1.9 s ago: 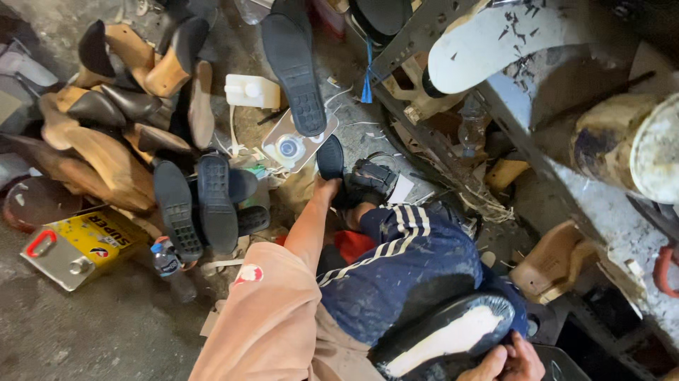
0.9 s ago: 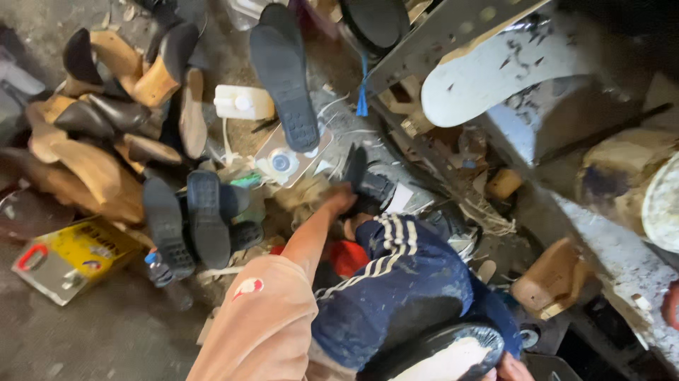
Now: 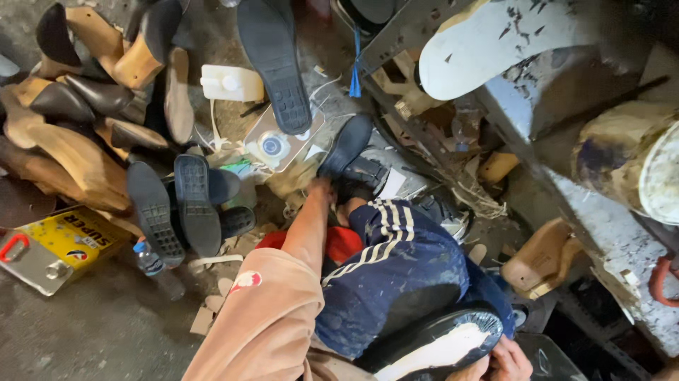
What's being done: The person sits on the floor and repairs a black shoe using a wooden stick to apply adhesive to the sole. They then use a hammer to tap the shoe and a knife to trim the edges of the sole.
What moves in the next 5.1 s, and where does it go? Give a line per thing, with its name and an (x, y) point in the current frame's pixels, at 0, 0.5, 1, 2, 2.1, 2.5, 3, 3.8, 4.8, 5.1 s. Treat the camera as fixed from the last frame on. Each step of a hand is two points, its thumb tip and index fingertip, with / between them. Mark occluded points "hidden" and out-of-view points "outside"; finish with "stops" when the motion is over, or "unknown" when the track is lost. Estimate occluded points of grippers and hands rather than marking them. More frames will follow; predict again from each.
black rubber sole: (346, 147) (290, 197) (188, 200) stops
black shoe on a wooden last: (437, 345) (435, 342) (423, 365) outside outside outside outside outside outside outside
left hand: (333, 173)/(333, 178) (233, 209)/(229, 196) (137, 184)/(103, 183) outside outside outside outside outside outside outside
right hand: (474, 337)/(481, 330) (490, 341)/(497, 337) outside outside outside outside outside outside outside outside

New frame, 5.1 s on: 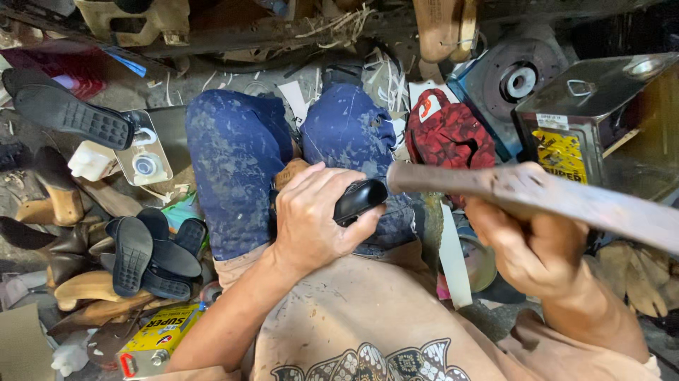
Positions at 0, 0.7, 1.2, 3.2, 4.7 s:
black shoe on a wooden last: (339, 197) (340, 192) (340, 191) (306, 256) (294, 250)
cobbler's hammer with wooden handle: (515, 193) (466, 186) (464, 180) (436, 293) (432, 274)
left hand: (380, 204)/(363, 181) (373, 199)/(366, 182) (380, 202)/(367, 179) (343, 274)/(334, 236) (326, 266)/(318, 228)
right hand: (477, 206)/(487, 186) (430, 214)/(429, 191) (449, 194)/(450, 212) (407, 311)/(401, 278) (418, 277)/(400, 245)

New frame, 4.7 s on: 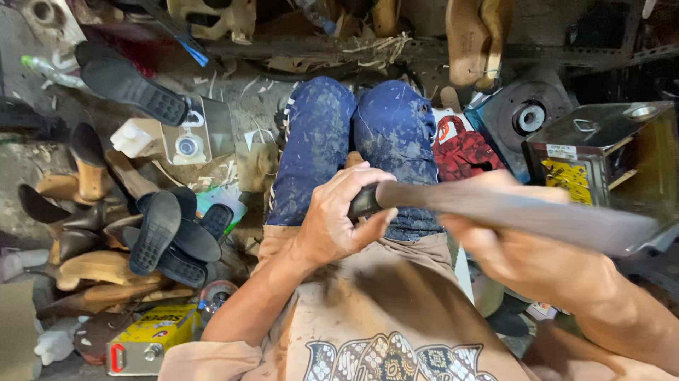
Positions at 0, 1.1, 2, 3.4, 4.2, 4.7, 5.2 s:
black shoe on a wooden last: (361, 195) (335, 186) (392, 190) (390, 183) stops
cobbler's hammer with wooden handle: (493, 210) (446, 183) (531, 218) (475, 245) (450, 245) (479, 235) (485, 223)
left hand: (390, 209)/(383, 178) (353, 202)/(352, 174) (421, 202)/(415, 174) (409, 188)/(409, 160) (416, 186)/(407, 158) (411, 186)/(407, 158) (409, 185)/(409, 158)
right hand: (481, 212)/(463, 187) (423, 199)/(426, 244) (482, 225)/(470, 200) (437, 251)/(453, 234) (432, 245)/(443, 226) (454, 241)/(459, 226) (461, 228)/(459, 229)

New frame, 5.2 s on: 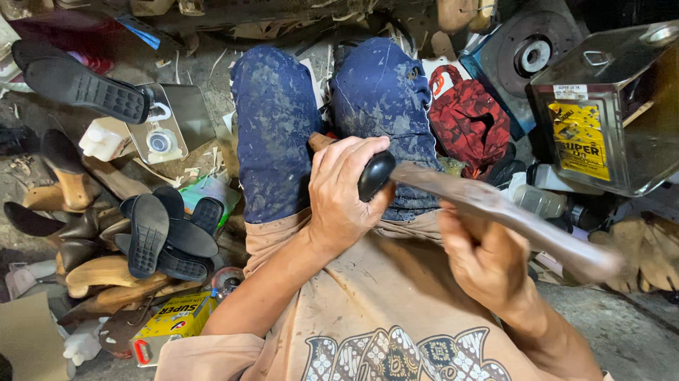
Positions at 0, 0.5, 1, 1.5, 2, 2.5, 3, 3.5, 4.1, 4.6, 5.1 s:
black shoe on a wooden last: (367, 170) (366, 170) (367, 169) (368, 170) (369, 167) (371, 166) (337, 200) (339, 207) (340, 201) (340, 209) (302, 224)
cobbler's hammer with wooden handle: (480, 205) (475, 188) (473, 187) (485, 190) (469, 227) (454, 237) (483, 185) (544, 255) (524, 176) hidden hidden
left hand: (391, 171)/(385, 142) (389, 174)/(387, 143) (392, 172)/(385, 143) (394, 170)/(385, 141) (389, 173)/(385, 138) (397, 186)/(388, 139) (374, 227)/(368, 180) (372, 231)/(361, 190) (371, 226)/(359, 188) (370, 229)/(360, 193) (340, 252)/(329, 208)
right hand: (452, 214)/(450, 214) (448, 208)/(438, 206) (449, 207)/(440, 205) (455, 204)/(443, 203) (432, 229)/(440, 210) (430, 228)/(445, 217) (477, 213)/(474, 171) (487, 284)/(483, 255) (464, 207)/(454, 173) outside outside

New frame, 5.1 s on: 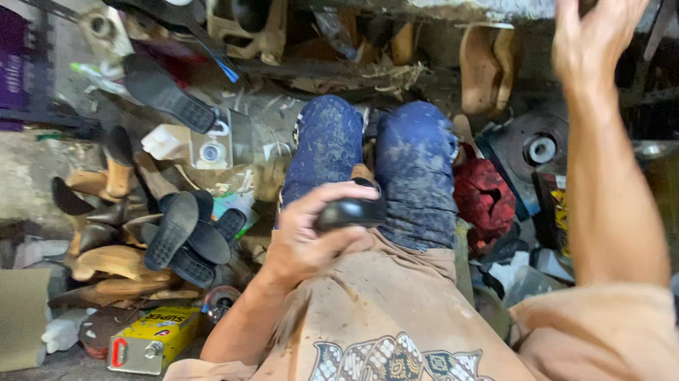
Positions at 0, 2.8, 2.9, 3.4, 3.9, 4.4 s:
black shoe on a wooden last: hidden hidden hidden hidden outside (361, 191)

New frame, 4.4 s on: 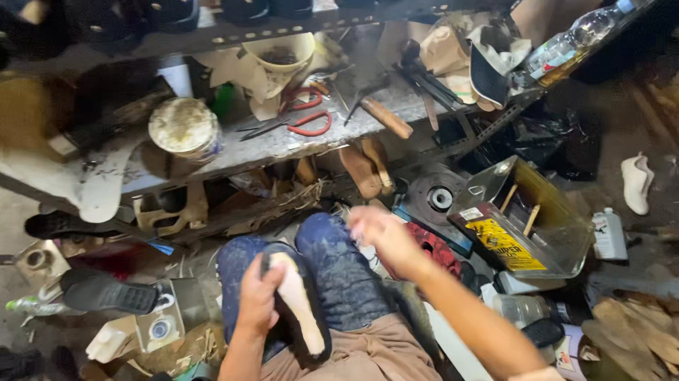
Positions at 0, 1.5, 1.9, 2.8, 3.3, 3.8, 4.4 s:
black shoe on a wooden last: (296, 302) (306, 288) stops
flat steel knife: hidden (414, 208) (391, 224) (383, 254) (351, 341) (356, 352) (377, 321)
thin metal sharpening rod: hidden hidden hidden (284, 295) (326, 353) (335, 366) (345, 358)
left hand: (276, 266)/(275, 254) (204, 198)/(203, 205) (169, 172)/(154, 166) (270, 325)/(274, 332) outside outside outside
right hand: (358, 231)/(347, 225) (415, 207)/(409, 201) (391, 226)/(389, 227) (386, 260)/(382, 259) (355, 345)/(360, 336) (363, 355)/(374, 350) (377, 348)/(383, 353)

